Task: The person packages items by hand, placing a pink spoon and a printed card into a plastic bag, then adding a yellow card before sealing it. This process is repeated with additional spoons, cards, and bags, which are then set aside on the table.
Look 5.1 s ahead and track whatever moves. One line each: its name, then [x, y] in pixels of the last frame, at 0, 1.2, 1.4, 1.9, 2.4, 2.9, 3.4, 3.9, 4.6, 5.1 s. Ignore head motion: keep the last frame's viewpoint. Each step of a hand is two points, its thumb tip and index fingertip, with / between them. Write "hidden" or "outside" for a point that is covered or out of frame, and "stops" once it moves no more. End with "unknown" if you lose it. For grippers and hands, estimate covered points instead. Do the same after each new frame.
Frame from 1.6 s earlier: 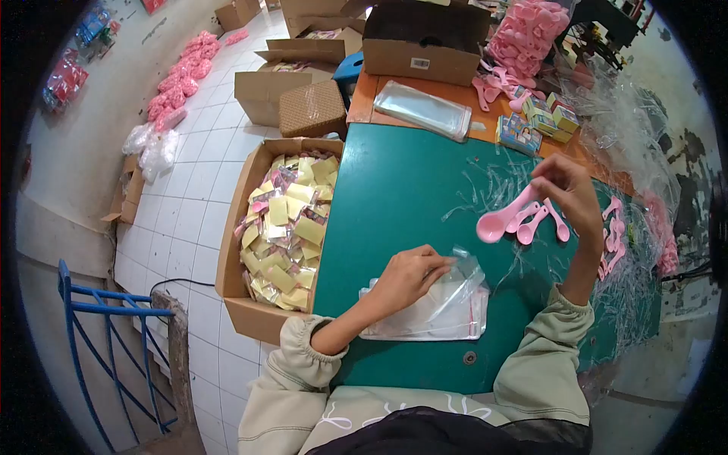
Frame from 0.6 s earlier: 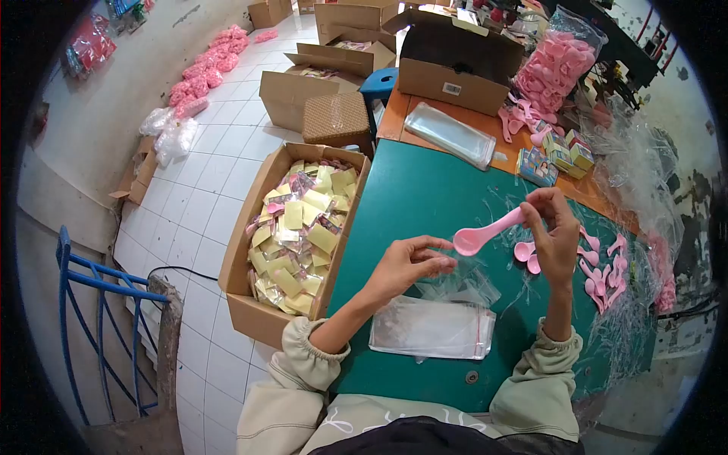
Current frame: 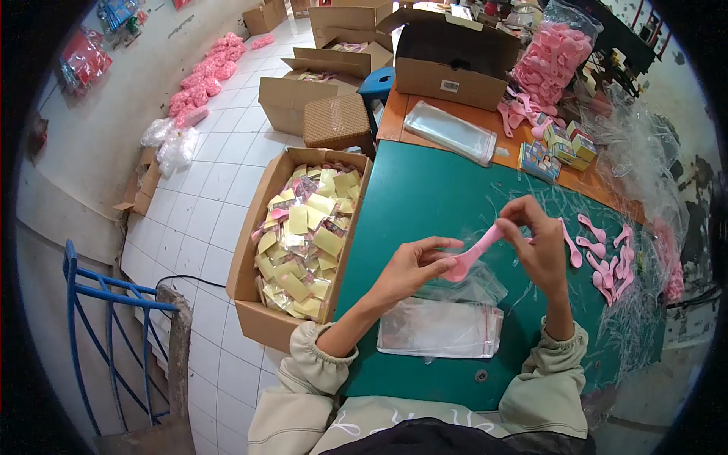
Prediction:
pink plastic spoon: [474, 253] [411, 253] [420, 265] [423, 271] [428, 283] [437, 284] [442, 256] [452, 223] hidden hidden
clear plastic bag: [455, 262] [434, 230] [446, 253] [443, 257] [455, 271] [455, 269] [456, 247] [461, 223] [415, 237] [415, 237]
printed card with yellow back: [540, 160] [544, 160] [512, 198] [493, 243] [468, 265] [454, 266] [445, 239] [453, 212] [415, 222] [416, 223]
left hand: [455, 261]/[459, 243] [415, 215]/[431, 223] [429, 234]/[440, 242] [435, 241]/[444, 248] [444, 256]/[445, 252] [451, 262]/[454, 239] [409, 249]/[408, 218] [409, 233]/[395, 202] [384, 265]/[390, 240] [390, 268]/[391, 240]
right hand: [499, 221]/[506, 217] [560, 158]/[570, 152] [532, 190]/[535, 186] [515, 238]/[523, 227] [493, 263]/[494, 255] [462, 271]/[464, 255] [478, 247]/[485, 245] [477, 224]/[483, 217] [413, 287]/[413, 274] [409, 293]/[411, 283]

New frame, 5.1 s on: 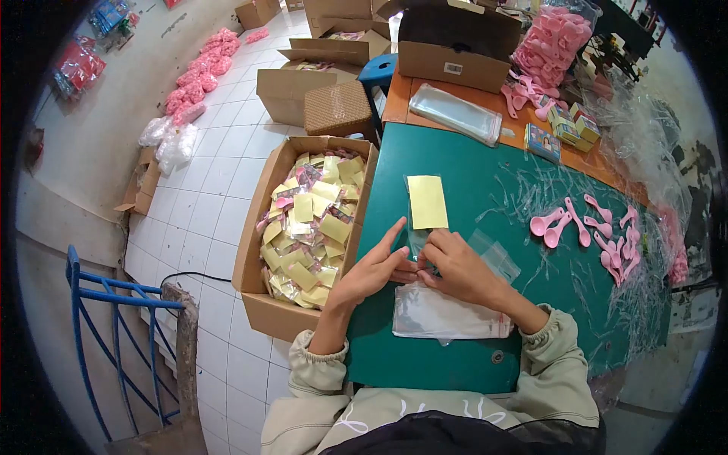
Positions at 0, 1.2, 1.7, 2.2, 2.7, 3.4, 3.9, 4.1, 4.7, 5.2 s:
pink plastic spoon: hidden [441, 233] [446, 236] [444, 238] [444, 240] [373, 219] hidden hidden hidden hidden
pink plastic spoon: [557, 230] [557, 230] [557, 230] [557, 230] [557, 230] [553, 236] [565, 213] [587, 174] [511, 210] [504, 216]
clear plastic bag: [428, 216] [431, 219] [434, 216] [428, 213] [430, 214] [354, 193] hidden hidden hidden hidden
printed card with yellow back: [428, 202] [430, 204] [432, 207] [429, 208] [430, 208] [353, 189] hidden hidden hidden hidden
left hand: [404, 248]/[403, 221] [419, 243]/[428, 236] [419, 249]/[416, 243] [418, 242]/[412, 241] [416, 242]/[411, 231] [336, 203]/[324, 184] [467, 257]/[459, 241] [460, 256]/[458, 245] [467, 246]/[456, 219] [468, 243]/[462, 223]
right hand: [424, 273]/[426, 262] [453, 247]/[451, 232] [457, 246]/[460, 239] [452, 230]/[456, 228] [451, 231]/[451, 221] [551, 219]/[547, 210] [569, 226]/[569, 210] [589, 199]/[584, 173] [528, 189]/[532, 180] [521, 192]/[534, 188]

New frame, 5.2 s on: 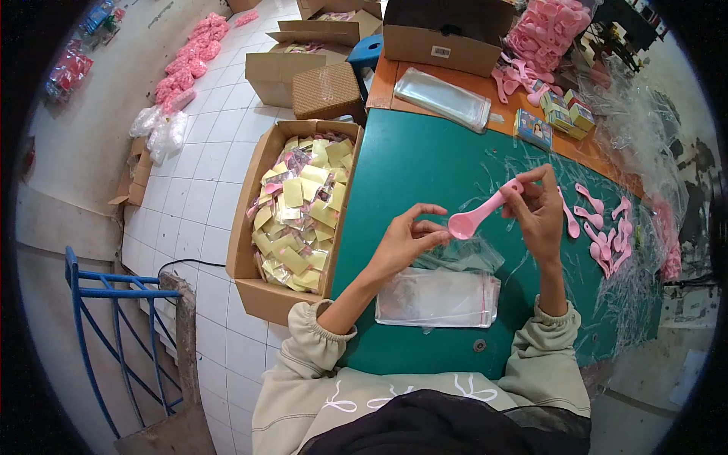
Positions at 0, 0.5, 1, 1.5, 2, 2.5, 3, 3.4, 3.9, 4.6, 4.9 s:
pink plastic spoon: [485, 210] [467, 230] [429, 231] [415, 231] [422, 245] [430, 265] [439, 281] [434, 281] [437, 264] [441, 235] [442, 223]
clear plastic bag: [453, 241] [455, 235] [434, 218] [423, 209] [443, 219] [454, 248] [462, 265] [452, 268] [452, 254] [426, 205] [427, 208]
printed card with yellow back: [533, 129] [533, 129] [533, 129] [536, 129] [507, 176] [479, 242] [464, 261] [450, 265] [445, 247] [425, 190] [425, 193]
left hand: [448, 235]/[444, 214] [453, 225]/[456, 208] [428, 195]/[450, 204] [396, 194]/[423, 200] [427, 205]/[444, 211] [444, 238]/[445, 241] [457, 259]/[461, 238] [448, 265]/[430, 235] [408, 256]/[408, 219] stops
right hand: [503, 187]/[517, 183] [482, 204]/[497, 196] [492, 232]/[457, 201] [548, 127]/[555, 129] [537, 156]/[543, 147] [506, 222]/[516, 207] [471, 266]/[480, 245] [459, 271]/[451, 248] [472, 248]/[466, 235] [430, 263]/[428, 244] [425, 267]/[428, 256]

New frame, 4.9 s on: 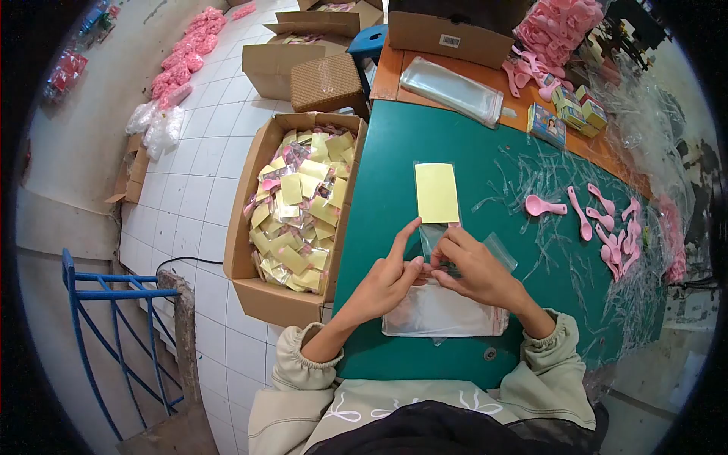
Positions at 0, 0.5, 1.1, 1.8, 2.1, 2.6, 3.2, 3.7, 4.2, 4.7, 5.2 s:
pink plastic spoon: [454, 226] [445, 235] [452, 232] [456, 235] [454, 235] [446, 243] hidden hidden hidden hidden hidden
pink plastic spoon: [545, 206] [545, 206] [545, 206] [545, 206] [545, 206] [545, 206] [543, 198] [532, 204] [521, 203] [523, 219] [486, 187]
left hand: [420, 260]/[417, 222] [419, 243]/[410, 209] [424, 248]/[440, 246] [424, 247]/[420, 238] [426, 242]/[414, 231] [418, 252]/[415, 218] [389, 224]/[385, 184] [510, 208]/[508, 186] [499, 194]/[512, 186] [502, 209]/[499, 190] [461, 186]/[464, 177]
right hand: [436, 276]/[440, 264] [466, 297]/[471, 285] [478, 245]/[478, 217] [464, 235]/[464, 235] [464, 228]/[469, 226] [480, 228]/[474, 214] [561, 217]/[565, 206] [560, 214]/[560, 213] [563, 202]/[561, 176] [540, 223]/[532, 220] [605, 200]/[613, 182]

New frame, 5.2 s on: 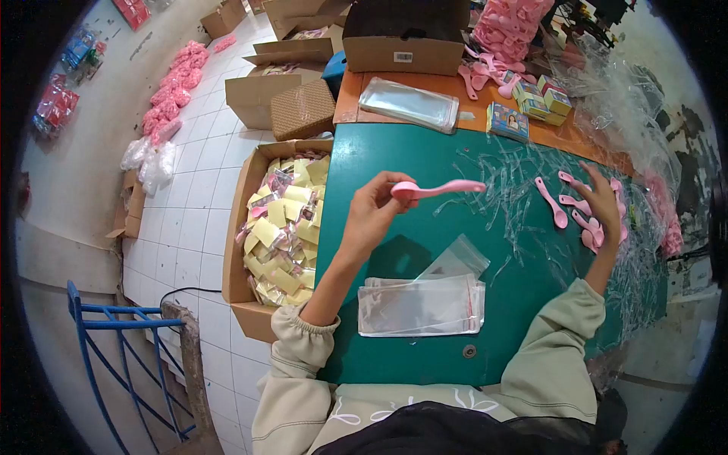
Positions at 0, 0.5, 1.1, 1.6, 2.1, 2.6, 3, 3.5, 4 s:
pink plastic spoon: [438, 190] [467, 208] [476, 238] [465, 241] [461, 244] [467, 213] [462, 229] [417, 245] [396, 252]
clear plastic bag: [455, 262] [455, 262] [441, 260] [430, 258] [411, 233] [409, 235] [439, 236] [425, 231] [418, 225]
left hand: [408, 192]/[412, 184] [446, 223]/[446, 213] [430, 263]/[429, 248] [419, 249]/[413, 243] [405, 224]/[401, 212] [405, 242]/[404, 227] [426, 249]/[429, 231] [411, 229]/[424, 236] [394, 222]/[414, 225]
right hand: [574, 184]/[582, 165] [483, 202]/[476, 185] [483, 212]/[487, 198] [471, 218]/[481, 207] [468, 218]/[477, 208] [499, 189]/[506, 180] [491, 209]/[507, 195] [468, 227]/[456, 216] [518, 117]/[528, 115]

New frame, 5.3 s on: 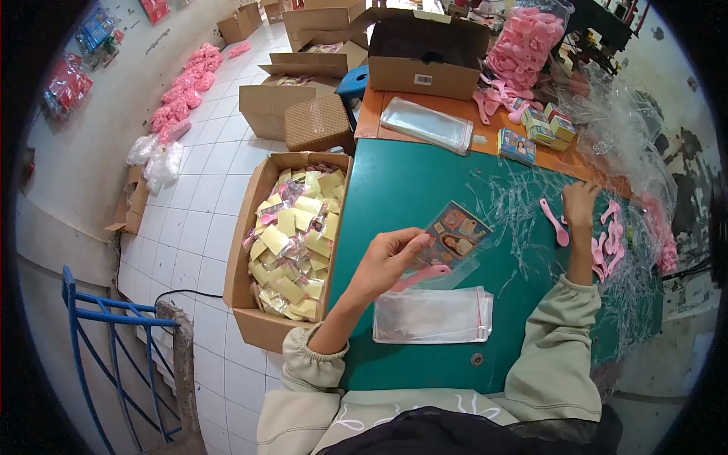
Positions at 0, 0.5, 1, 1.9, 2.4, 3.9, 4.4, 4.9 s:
pink plastic spoon: [420, 275] [427, 289] [436, 305] [404, 239] [414, 287] [413, 295] [416, 299] [418, 305]
clear plastic bag: [441, 256] [451, 266] [451, 284] [417, 247] [401, 273] [398, 279] [402, 292] [398, 279]
printed card with yellow back: [454, 234] [461, 262] [451, 282] [408, 237] [399, 258] [397, 264] [398, 270] [397, 274]
left hand: [427, 237]/[435, 246] [440, 257]/[445, 259] [453, 279]/[446, 245] [386, 273]/[375, 242] [380, 314]/[372, 276] [394, 323]/[405, 315] [381, 323]/[382, 303] [389, 321]/[386, 315]
right hand: [554, 185]/[559, 177] [486, 257]/[482, 250] [454, 291]/[453, 275] [440, 270]/[438, 249] [409, 332]/[407, 316] [520, 244]/[518, 224] [421, 313]/[421, 304] [426, 300]/[426, 298]

